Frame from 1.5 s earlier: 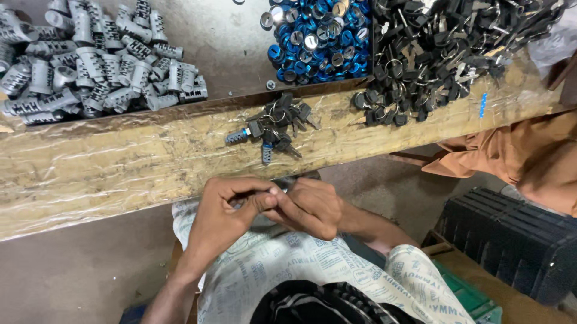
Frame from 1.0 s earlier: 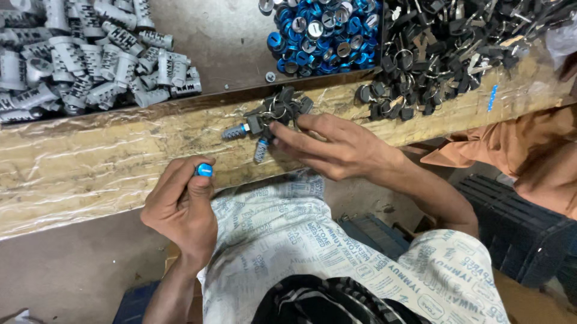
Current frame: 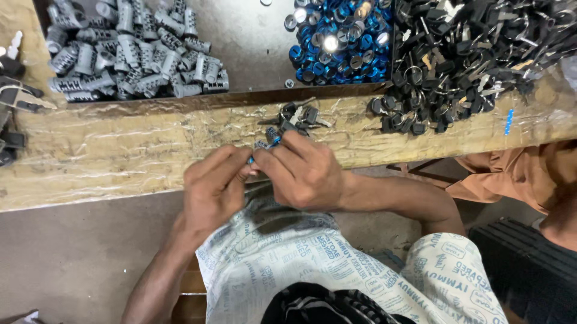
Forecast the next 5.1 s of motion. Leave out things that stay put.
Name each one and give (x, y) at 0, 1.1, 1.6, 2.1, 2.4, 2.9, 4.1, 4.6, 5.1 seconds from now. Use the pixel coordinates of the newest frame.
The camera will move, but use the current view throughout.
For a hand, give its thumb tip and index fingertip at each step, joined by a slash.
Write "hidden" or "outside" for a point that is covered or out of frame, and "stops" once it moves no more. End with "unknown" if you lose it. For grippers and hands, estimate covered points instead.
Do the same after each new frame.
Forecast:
bunch of black-headed keys: (296, 121) (280, 121) stops
grey lock cylinder with blue cap: (252, 161) (230, 133) stops
small metal lock shutter: hidden hidden hidden (260, 162) (250, 159) (250, 151) hidden hidden hidden
left hand: (243, 162)/(250, 149) (244, 135)/(240, 118) (233, 134)/(241, 126) (250, 169)/(256, 164) (245, 157)/(257, 159) (244, 150)/(253, 147) (225, 129)/(224, 125) (224, 136)/(224, 134) (215, 129)/(218, 129)

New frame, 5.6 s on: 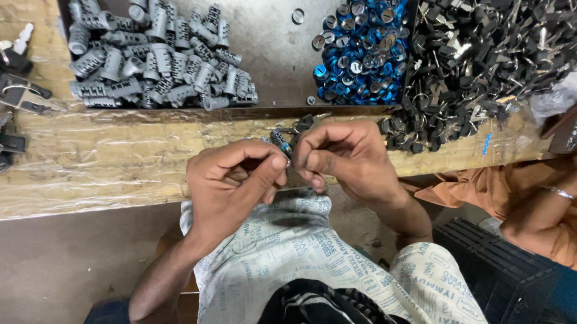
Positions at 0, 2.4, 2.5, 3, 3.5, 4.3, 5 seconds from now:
small metal lock shutter: (288, 163) hidden hidden (275, 155) (281, 169) hidden hidden
left hand: (278, 162)/(281, 161) (250, 139)/(251, 139) (246, 139)/(248, 139) (261, 154)/(273, 156) (268, 167)/(275, 163) (253, 149)/(259, 149) (251, 151)/(265, 159)
right hand: (308, 156)/(302, 158) outside outside (278, 163)/(287, 159) (287, 174)/(296, 169) (281, 5)/outside (292, 134)/(293, 116)

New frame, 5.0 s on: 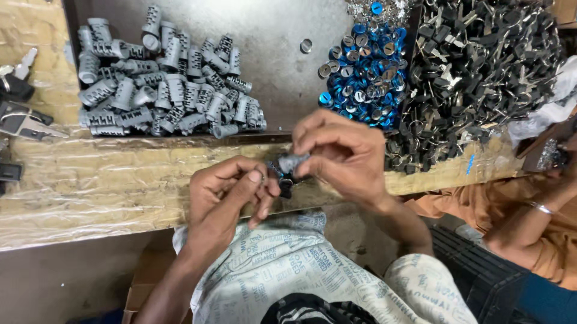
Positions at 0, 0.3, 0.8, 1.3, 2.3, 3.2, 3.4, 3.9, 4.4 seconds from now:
bunch of black-headed keys: (287, 183) (287, 183) (287, 183) (287, 183) (287, 183) (287, 183) (287, 183) (287, 183) (297, 169)
grey lock cylinder: (292, 162) (296, 186) (300, 189) (311, 197) (248, 181) (241, 179) (281, 209) (282, 251) (237, 208)
blue metal lock cap: (306, 46) (306, 46) (306, 46) (306, 46) (306, 46) (277, 88) (292, 205) (283, 250) (235, 205)
left hand: (253, 174)/(267, 181) (279, 181)/(289, 193) (280, 183)/(283, 191) (290, 189)/(287, 191) (240, 177)/(234, 170) (236, 175)/(232, 169) (269, 208)/(267, 201) (275, 240)/(272, 232) (236, 206)/(230, 197)
right hand: (295, 158)/(297, 141) (294, 189)/(297, 174) (293, 194)/(304, 179) (302, 199)/(317, 189) (320, 75)/(326, 65) (285, 106)/(289, 97) (294, 203)/(300, 191) (276, 252)/(287, 234) (286, 204)/(267, 196)

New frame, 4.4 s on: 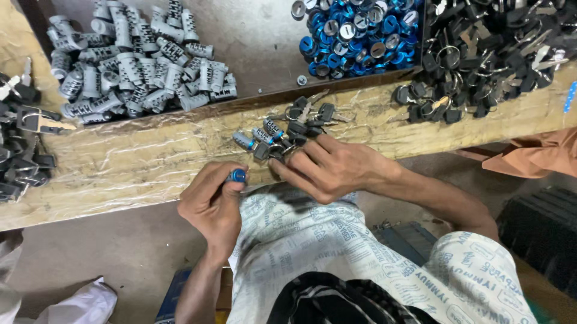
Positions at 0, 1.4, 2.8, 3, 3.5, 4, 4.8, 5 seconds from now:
bunch of black-headed keys: (293, 131) (297, 115) (279, 118) stops
grey lock cylinder: (237, 177) (247, 153) (279, 154) stops
blue metal lock cap: (238, 175) (248, 151) (280, 148) stops
small metal lock shutter: hidden hidden hidden (264, 156) hidden hidden (270, 145) (271, 148)
left hand: (244, 175)/(240, 167) (237, 152)/(245, 138) (241, 133)/(250, 122) (262, 155)/(271, 146) (230, 125)/(233, 120) (236, 137)/(240, 139) (263, 151)/(257, 143) (265, 151)/(263, 143)
right hand: (299, 170)/(274, 163) (260, 151)/(249, 131) (266, 71)/(266, 76) (272, 158)/(268, 147) outside unknown

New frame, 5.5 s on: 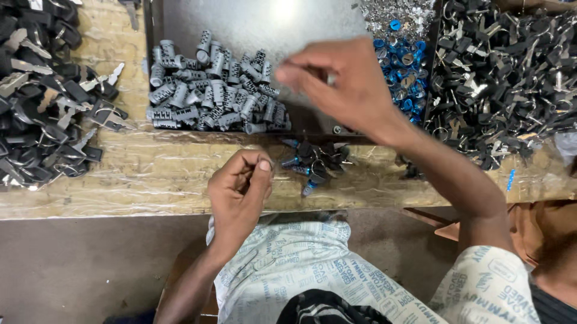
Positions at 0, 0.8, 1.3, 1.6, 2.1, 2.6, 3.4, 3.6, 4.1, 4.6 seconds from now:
grey lock cylinder: hidden hidden hidden hidden hidden hidden (286, 118) (318, 93) (317, 192) (310, 195)
left hand: (267, 164)/(271, 168) (267, 155)/(270, 156) (260, 149)/(263, 151) (251, 149)/(255, 152) (292, 173)/(302, 176) (296, 186)/(303, 184) (282, 174)/(285, 174) (282, 171)/(286, 174) (301, 186)/(304, 194) (298, 194)/(294, 201)
right hand: (277, 78)/(279, 81) (258, 25)/(251, 14) outside (293, 31)/(295, 24) (308, 183)/(318, 179) (312, 190)/(320, 180) (288, 124)/(292, 102) (322, 104)/(324, 86) (320, 197)/(323, 182) (315, 204)/(321, 187)

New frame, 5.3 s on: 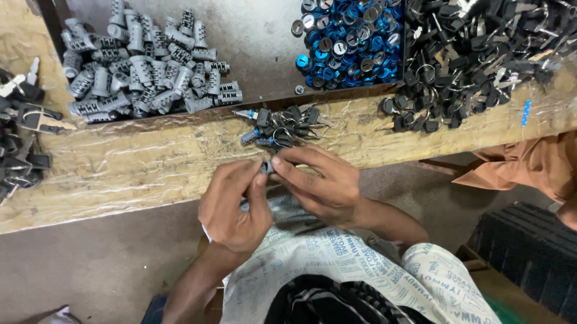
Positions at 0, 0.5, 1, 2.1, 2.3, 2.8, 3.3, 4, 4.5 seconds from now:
bunch of black-headed keys: (288, 124) (288, 124) (288, 124) (288, 124) (288, 124) (288, 124) (285, 140) (285, 132) (285, 128)
grey lock cylinder: (279, 161) (279, 161) (279, 161) (279, 161) (279, 161) (279, 161) (270, 178) (269, 176) (271, 173)
blue metal lock cap: (282, 155) (282, 155) (282, 155) (282, 155) (282, 155) (282, 155) (267, 171) (267, 169) (269, 165)
grey lock cylinder: (267, 167) (233, 141) (243, 148) (267, 218) (271, 225) (227, 153) (236, 156) (236, 146) (234, 150)
blue metal lock cap: hidden hidden (276, 32) (268, 213) (256, 194) (229, 150) (237, 150) stops
left hand: (264, 169)/(257, 161) (234, 146)/(231, 142) (244, 151)/(237, 146) (272, 216)/(259, 200) (279, 214)/(279, 202) (239, 152)/(239, 146) (244, 151)/(238, 142) (244, 142)/(239, 135) (241, 147)/(240, 140)
right hand: (277, 174)/(277, 158) (296, 60)/(301, 47) (297, 50)/(293, 39) (277, 235)/(274, 205) (269, 224)/(274, 204) (333, 131)/(333, 120) (324, 158)/(330, 145) (298, 125)/(312, 124) (299, 126)/(308, 115)

